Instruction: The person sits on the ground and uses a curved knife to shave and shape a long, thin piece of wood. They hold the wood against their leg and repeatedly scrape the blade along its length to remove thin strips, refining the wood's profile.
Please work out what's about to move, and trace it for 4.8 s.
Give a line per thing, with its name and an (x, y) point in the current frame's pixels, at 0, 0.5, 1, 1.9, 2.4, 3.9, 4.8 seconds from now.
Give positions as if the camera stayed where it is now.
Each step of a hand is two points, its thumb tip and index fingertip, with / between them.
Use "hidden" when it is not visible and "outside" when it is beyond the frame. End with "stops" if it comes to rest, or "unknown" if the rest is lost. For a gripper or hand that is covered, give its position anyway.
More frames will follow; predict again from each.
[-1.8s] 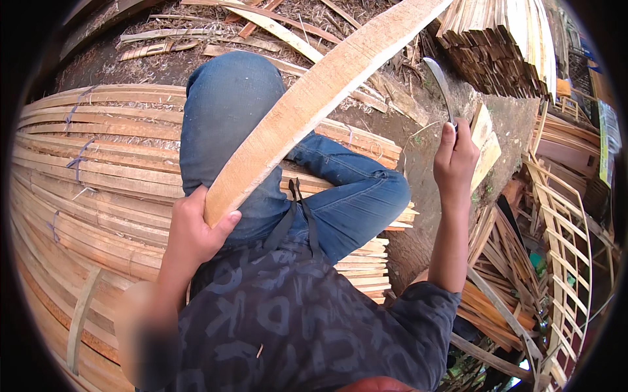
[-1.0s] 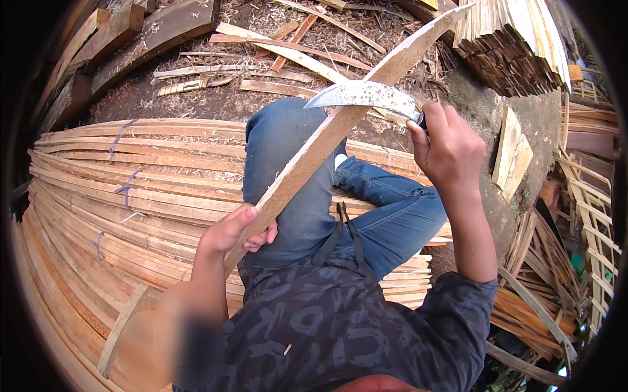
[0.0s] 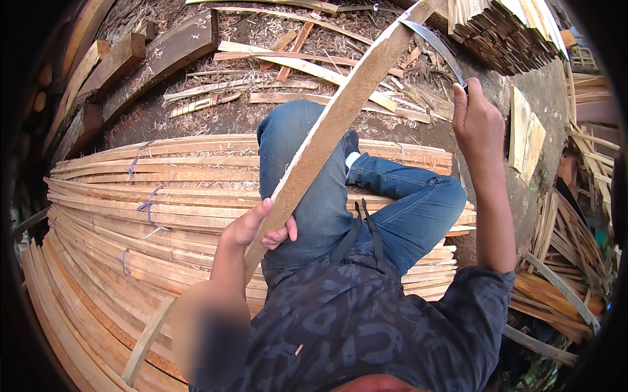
long thin wooden slat: (322, 140) (325, 146) (321, 151) (315, 155) (312, 157) (258, 165) (271, 200)
curved knife: (446, 55) (382, 83) (376, 78) (347, 103) (357, 91) (415, 137) (304, 142)
left hand: (265, 196)/(290, 238) (273, 191)/(298, 235) (275, 192)/(298, 235) (274, 189)/(299, 234) (274, 191)/(297, 233) (263, 231)/(251, 252) (262, 243)/(255, 251)
right hand: (450, 87)/(461, 93) (409, 104)/(426, 99) (406, 101)/(424, 97) (370, 132)/(389, 124) (387, 121)/(400, 117) (411, 157)/(404, 163) (329, 166)/(333, 154)

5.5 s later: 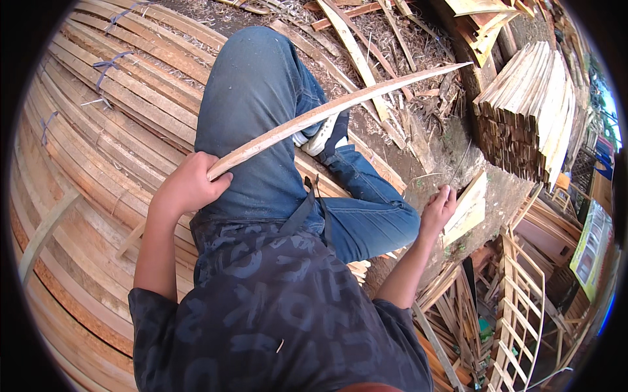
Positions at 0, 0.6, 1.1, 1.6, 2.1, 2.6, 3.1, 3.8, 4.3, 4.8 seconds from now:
long thin wooden slat: (267, 139) (318, 177) (356, 186) (360, 181) (362, 188) (365, 181) (363, 185) (361, 189) (357, 172) (351, 172)
curved knife: (457, 169) (459, 188) (429, 202) (457, 256) (430, 213) (418, 197) (426, 207) (415, 208) (450, 269) (435, 193)
left hand: (230, 177)/(213, 183) (281, 199)/(255, 198) (329, 197)/(303, 190) (331, 189)/(310, 187) (338, 196)/(313, 191) (341, 193)/(312, 188) (340, 194)/(313, 190) (338, 198)/(314, 190) (332, 187)/(306, 187) (329, 187)/(302, 186)
right hand: (447, 186)/(438, 189) (442, 212)/(443, 212) (417, 234)/(423, 231) (443, 264)/(436, 263) (421, 236)/(425, 236) (413, 224)/(419, 224) (412, 237)/(415, 233) (408, 234)/(416, 233) (441, 274)/(432, 273) (427, 214)/(432, 215)

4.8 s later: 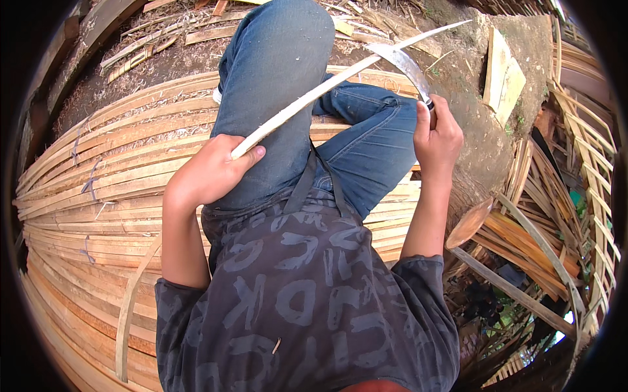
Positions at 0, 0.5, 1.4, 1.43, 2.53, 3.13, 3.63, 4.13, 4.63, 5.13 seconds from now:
long thin wooden slat: (282, 118) (274, 113) (291, 114) (290, 113) (260, 121) (266, 122) (261, 124) (266, 122) (277, 125) (274, 107)
curved knife: (410, 71) (324, 83) (377, 72) (364, 74) (328, 65) (445, 92) (358, 66) (295, 90) (440, 76) (376, 73)
left hand: (262, 149)/(246, 164) (258, 142)/(244, 158) (263, 150)/(240, 165) (262, 149)/(240, 165) (226, 169)/(209, 186) (228, 167)/(212, 183) (233, 164)/(216, 181) (241, 162)/(226, 168) (243, 162)/(227, 171) (240, 157)/(223, 173)
right hand: (418, 102)/(427, 99) (345, 119)/(360, 111) (387, 111)/(399, 112) (380, 114)/(392, 114) (353, 103)/(369, 108) (440, 122)/(435, 129) (380, 89)/(398, 88) (336, 110)/(355, 107) (440, 97)/(436, 108) (372, 108)/(373, 116)

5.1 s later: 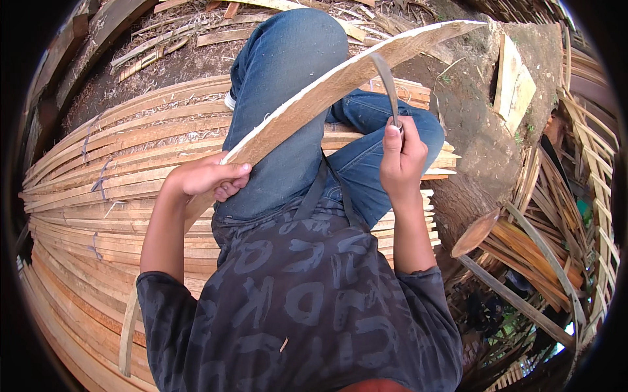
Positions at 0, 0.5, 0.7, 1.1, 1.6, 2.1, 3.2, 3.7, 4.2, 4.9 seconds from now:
long thin wooden slat: (287, 119) (286, 128) (287, 126) (287, 130) (289, 130) (292, 130) (293, 125) (293, 123) (288, 125) (310, 113)
curved knife: (390, 88) (463, 59) (481, 100) (438, 87) (354, 110) (381, 99) (456, 69) (366, 88) (345, 101) (409, 109)
left hand: (253, 167)/(235, 182) (259, 167)/(241, 184) (259, 169)/(241, 180) (250, 171)/(232, 177) (262, 168)/(239, 170) (266, 167)/(244, 170) (262, 161)/(244, 168) stops
right hand: (385, 124)/(386, 131) (463, 91)/(465, 102) (475, 123)/(469, 133) (421, 112)/(408, 119) (375, 133)/(394, 131) (395, 118)/(417, 116) (436, 103)/(441, 112) (383, 119)/(392, 123) (378, 117)/(393, 119) (384, 112)/(388, 133)

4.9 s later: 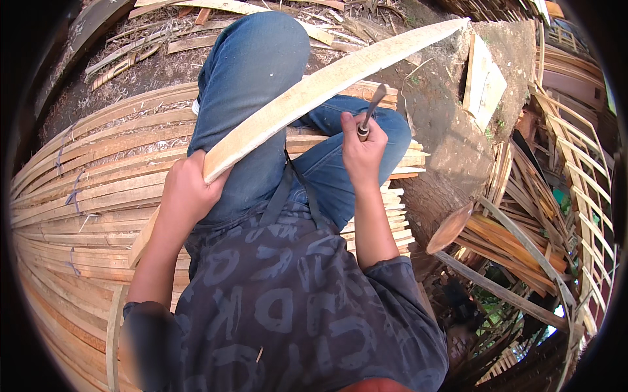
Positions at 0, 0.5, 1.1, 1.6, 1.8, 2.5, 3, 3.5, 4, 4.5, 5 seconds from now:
long thin wooden slat: (273, 117) (271, 112) (269, 115) (279, 124) (271, 117) (239, 104) (233, 93) (232, 93) (234, 88) (241, 92) (239, 82)
curved knife: (372, 108) (370, 73) (361, 61) (453, 63) (413, 67) (444, 74) (332, 67) (318, 6) (441, 59) (406, 105) (374, 80)
left hand: (225, 164)/(206, 171) (235, 164)/(208, 171) (241, 169)/(214, 178) (241, 173)/(222, 179) (243, 167)/(223, 177) (219, 166)/(207, 188) (212, 162)/(200, 183) (217, 163)/(207, 181) (212, 167)/(201, 183) (212, 166)/(190, 177) (208, 159)/(181, 155)
right hand: (346, 112)/(351, 132) (402, 75)/(406, 97) (371, 78)/(384, 88) (446, 82)/(447, 87) (408, 79)/(409, 95) (436, 90)/(438, 96) (340, 90)/(342, 95) (356, 26)/(364, 27) (436, 81)/(440, 85) (397, 113)/(390, 128) (365, 87)/(359, 101)

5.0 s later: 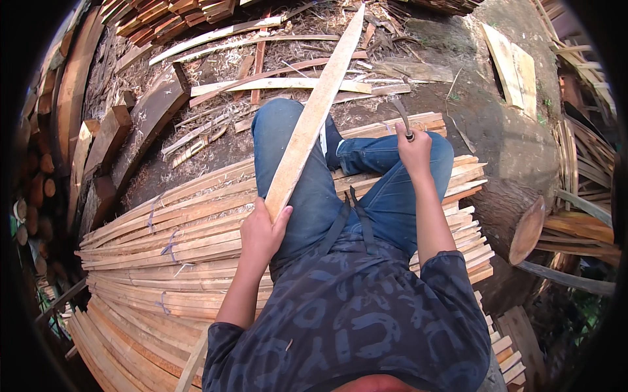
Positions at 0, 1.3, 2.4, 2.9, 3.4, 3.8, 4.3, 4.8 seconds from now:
long thin wooden slat: (299, 147) (315, 149) (280, 147) (282, 157) (286, 150) (288, 146) (288, 145) (281, 148)
curved knife: (403, 115) (445, 78) (316, 58) (433, 18) (370, 15) (415, 112) (346, 94) (340, 131)
left hand: (288, 207)/(266, 207) (303, 204)/(277, 207) (267, 213)/(271, 210) (273, 212)/(273, 213) (278, 205)/(276, 209) (279, 209)/(277, 212) (283, 203)/(279, 207) (277, 199)/(274, 205)
right hand: (398, 123)/(400, 137) (439, 90)/(452, 102) (346, 60)/(352, 57) (434, 44)/(441, 50) (375, 35)/(383, 38) (400, 117)/(406, 127) (333, 110)/(337, 122) (339, 141)/(345, 144)

